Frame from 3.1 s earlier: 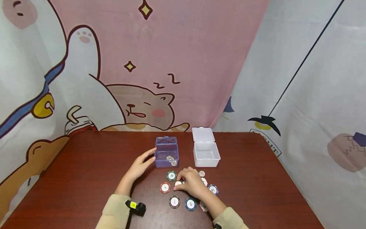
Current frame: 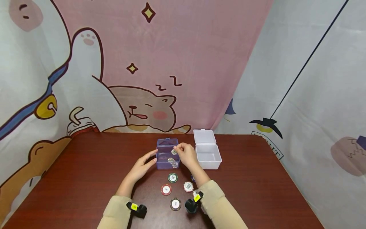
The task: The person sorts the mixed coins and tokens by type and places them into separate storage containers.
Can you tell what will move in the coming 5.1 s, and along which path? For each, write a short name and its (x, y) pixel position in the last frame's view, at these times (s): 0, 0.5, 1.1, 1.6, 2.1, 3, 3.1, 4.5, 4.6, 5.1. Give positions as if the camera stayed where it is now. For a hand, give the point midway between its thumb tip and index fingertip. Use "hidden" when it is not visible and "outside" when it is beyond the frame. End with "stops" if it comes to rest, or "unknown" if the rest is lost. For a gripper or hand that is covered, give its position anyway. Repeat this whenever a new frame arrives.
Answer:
right hand: (179, 150) (179, 150) (178, 150) (177, 150) (181, 153) (193, 164) (195, 165) (208, 175) stops

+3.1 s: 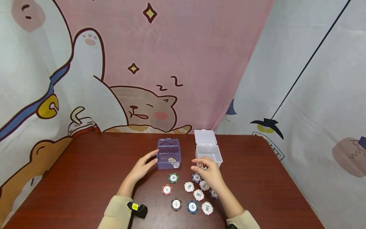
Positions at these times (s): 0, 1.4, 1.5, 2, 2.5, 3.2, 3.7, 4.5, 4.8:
silver coin: hidden (205, 176) (205, 176) (205, 176) (205, 176) (205, 176) (206, 177) (203, 174) (197, 168)
right hand: (196, 166) (209, 175) (209, 176) (208, 176) (208, 177) (210, 177) (212, 177) (209, 174) (203, 167)

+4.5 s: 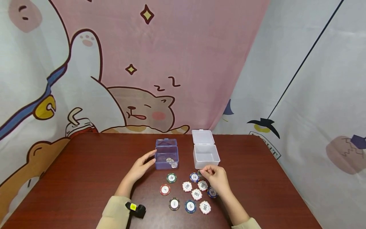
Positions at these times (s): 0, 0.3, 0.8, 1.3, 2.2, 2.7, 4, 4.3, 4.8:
silver coin: (200, 173) (195, 167) (186, 159) (178, 153) (174, 153) (173, 152) (167, 165) stops
right hand: (207, 173) (201, 167) (192, 159) (184, 152) (179, 151) (178, 152) (178, 149) (182, 148) (190, 151)

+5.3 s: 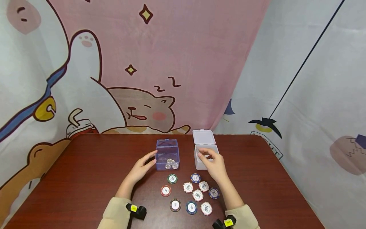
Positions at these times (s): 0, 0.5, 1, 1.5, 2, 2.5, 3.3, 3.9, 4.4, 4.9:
left hand: (160, 156) (160, 156) (160, 156) (160, 156) (160, 156) (160, 156) (154, 161) (157, 179) (162, 187) (169, 192)
right hand: (203, 153) (216, 151) (223, 152) stops

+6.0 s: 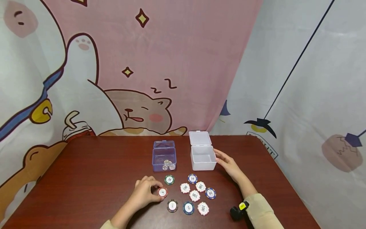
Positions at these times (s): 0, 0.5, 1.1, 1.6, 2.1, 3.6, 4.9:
red poker chip: (162, 192) (166, 190) (176, 183) (182, 177) (188, 167) (198, 150) hidden
left hand: (167, 195) (171, 193) (181, 186) (187, 180) (193, 170) (203, 152) (202, 151)

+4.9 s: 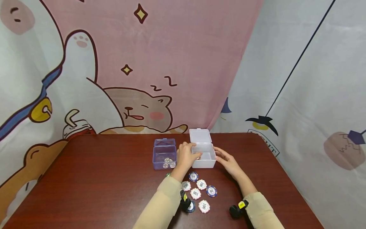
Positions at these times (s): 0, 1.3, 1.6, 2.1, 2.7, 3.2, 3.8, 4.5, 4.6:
white poker chip: (186, 186) (186, 186) (186, 186) (186, 186) (186, 187) (186, 187) (189, 182) (194, 172) (194, 168)
left hand: (203, 150) (199, 172) (196, 179) (192, 186) (191, 189) (191, 190) (194, 185) (199, 173) (199, 171)

